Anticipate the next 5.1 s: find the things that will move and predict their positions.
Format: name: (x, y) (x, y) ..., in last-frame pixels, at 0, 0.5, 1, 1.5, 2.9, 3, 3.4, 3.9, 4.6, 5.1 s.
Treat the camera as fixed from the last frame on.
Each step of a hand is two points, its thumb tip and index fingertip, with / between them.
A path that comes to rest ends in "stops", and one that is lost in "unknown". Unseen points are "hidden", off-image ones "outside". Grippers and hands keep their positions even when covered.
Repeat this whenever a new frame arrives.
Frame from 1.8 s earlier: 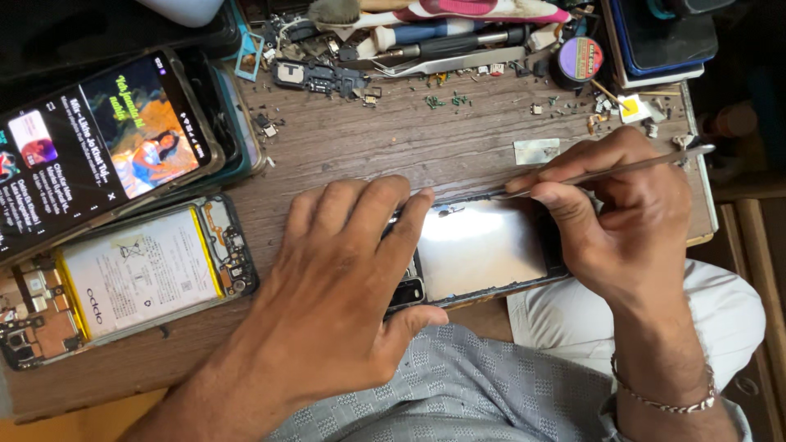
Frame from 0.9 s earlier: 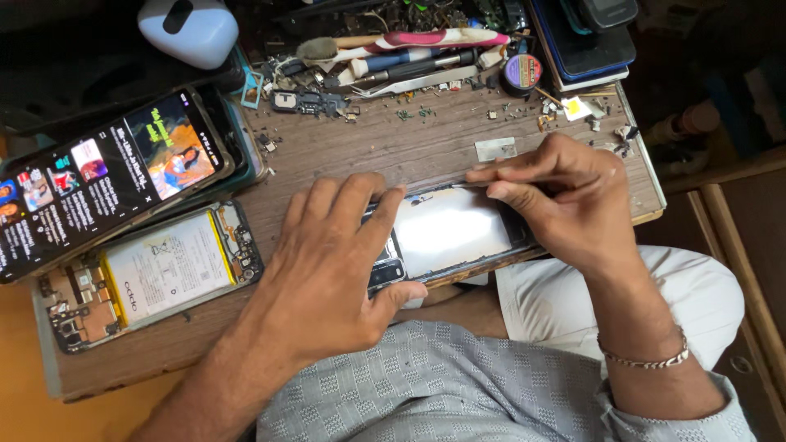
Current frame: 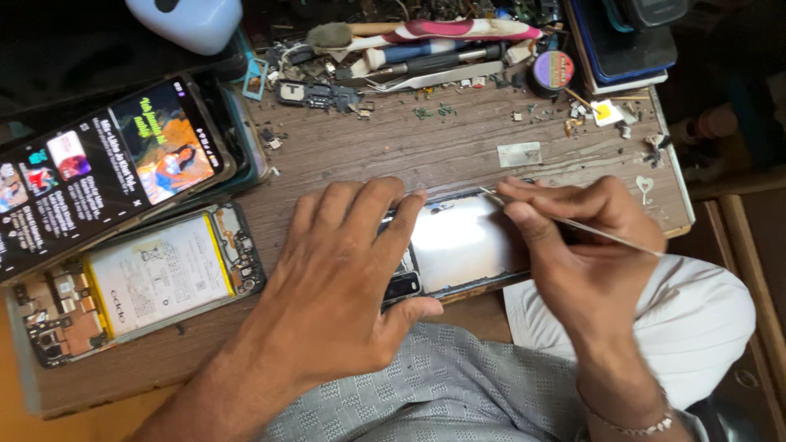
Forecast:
metal tweezers: (571, 222) (584, 203) (570, 172) (566, 178) (575, 184) (575, 184) (570, 182) (575, 162) (586, 166) (585, 171)
right hand: (520, 194)/(544, 204) (515, 197)/(542, 204) (515, 194)/(539, 183) (516, 188)/(549, 183) (511, 198)/(542, 193) (511, 199)/(541, 194) (511, 193)/(543, 190) (521, 176)/(551, 169) (528, 178)/(557, 169) (522, 186)/(551, 179)

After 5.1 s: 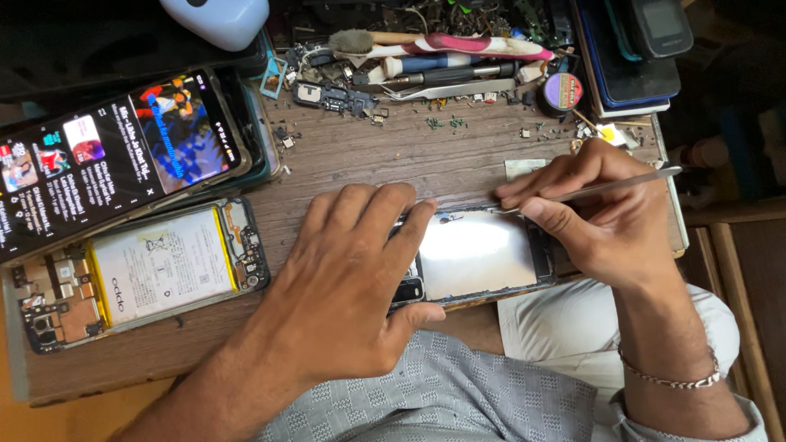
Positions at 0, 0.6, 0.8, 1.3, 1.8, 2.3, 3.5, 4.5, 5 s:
metal tweezers: (589, 190) (590, 181) (588, 186) (581, 196) (574, 187) (581, 180) (577, 175) (645, 180) (634, 226)
left hand: (438, 317)/(421, 205) (440, 319)/(422, 206) (440, 318)/(423, 206) (439, 318)/(422, 206) (438, 316)/(420, 206) (437, 315)/(421, 205) (439, 317)/(424, 206) (439, 317)/(423, 206) (455, 327)/(432, 192)
right hand: (527, 201)/(556, 196) (531, 189)/(561, 184) (532, 190)/(565, 192) (517, 203)/(552, 201) (515, 197)/(545, 194) (527, 189)/(555, 183) (524, 182)/(556, 178) (604, 176)/(635, 176) (575, 223)/(603, 227)

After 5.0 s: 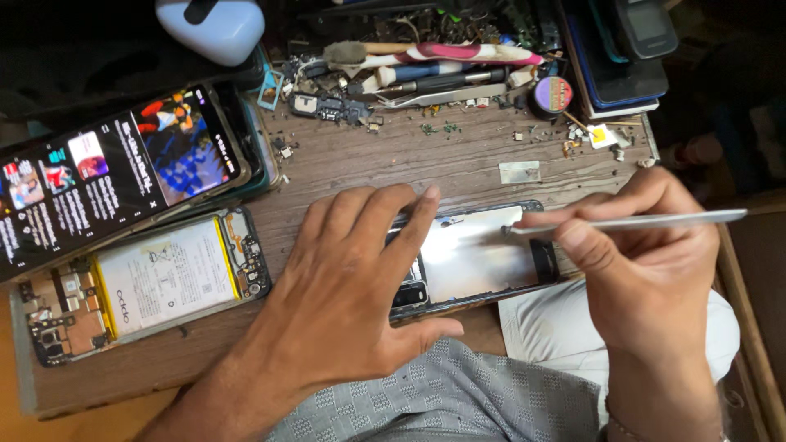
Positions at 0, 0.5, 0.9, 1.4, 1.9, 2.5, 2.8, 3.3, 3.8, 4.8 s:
metal tweezers: (626, 223) (618, 243) outside outside (707, 260) (577, 200) (571, 192) (556, 203) (570, 181) (568, 182)
left hand: (455, 329)/(428, 196) (511, 283)/(543, 250) (581, 200)/(613, 169) (608, 179)/(642, 176) (442, 297)/(420, 179) (429, 333)/(377, 196) (429, 336)/(384, 202) (428, 330)/(383, 202) stops
right hand: (569, 222)/(597, 225) (569, 247)/(583, 242) (767, 215)/(766, 226) outside (641, 249)/(670, 241) (519, 208)/(536, 201) (517, 208)/(535, 197) (503, 215)/(520, 206) (518, 193)/(541, 190) (516, 200)/(542, 199)

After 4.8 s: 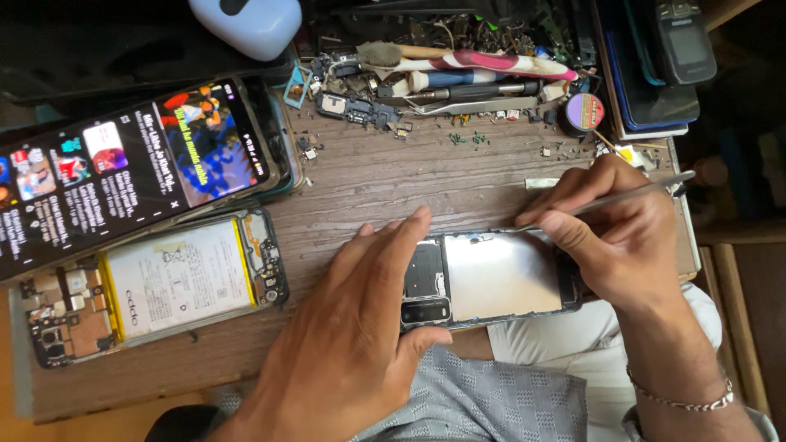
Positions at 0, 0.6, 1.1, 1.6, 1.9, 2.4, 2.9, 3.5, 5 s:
metal tweezers: (596, 203) (598, 214) (593, 210) (596, 214) (595, 212) (599, 203) (588, 220) (606, 203) (610, 197)
right hand: (540, 217)/(568, 218) (532, 225)/(560, 224) (536, 218)/(565, 216) (531, 222)/(560, 219) (529, 221)/(554, 220) (536, 216)/(562, 212) (529, 228)/(557, 229) (539, 216)/(572, 218) (547, 210)/(577, 213)

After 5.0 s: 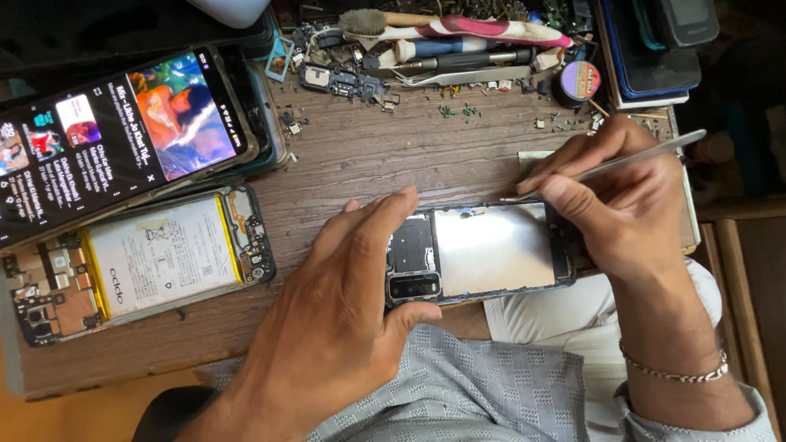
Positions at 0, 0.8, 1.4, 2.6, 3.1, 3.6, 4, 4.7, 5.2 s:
metal tweezers: (604, 168) (590, 182) (591, 171) (537, 198) (495, 209) (500, 198) (659, 125) (735, 151) (738, 175)
right hand: (540, 183)/(570, 186) (522, 195)/(548, 193) (526, 186)/(554, 180) (526, 207)/(518, 178) (508, 206)/(499, 200) (517, 196)/(506, 189) (624, 146)/(642, 157) (700, 153)/(696, 154) (689, 150)/(700, 152)

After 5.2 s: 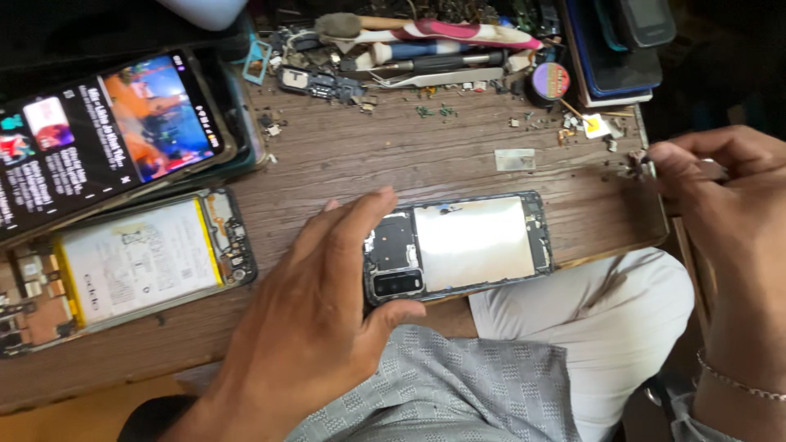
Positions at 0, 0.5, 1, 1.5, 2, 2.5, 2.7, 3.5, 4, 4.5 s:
metal tweezers: (700, 168) (672, 170) (562, 222) (562, 226) (548, 230) (550, 230) (548, 234) (549, 243) (535, 249) (555, 235)
right hand: (655, 146)/(665, 147) (661, 166)/(615, 179) (506, 217)/(513, 206) (500, 214)/(511, 210) (492, 221)/(501, 213) (494, 219)/(509, 217) (488, 222)/(506, 218) (490, 219)/(502, 219) (476, 235)/(488, 226) (492, 222)/(506, 218)

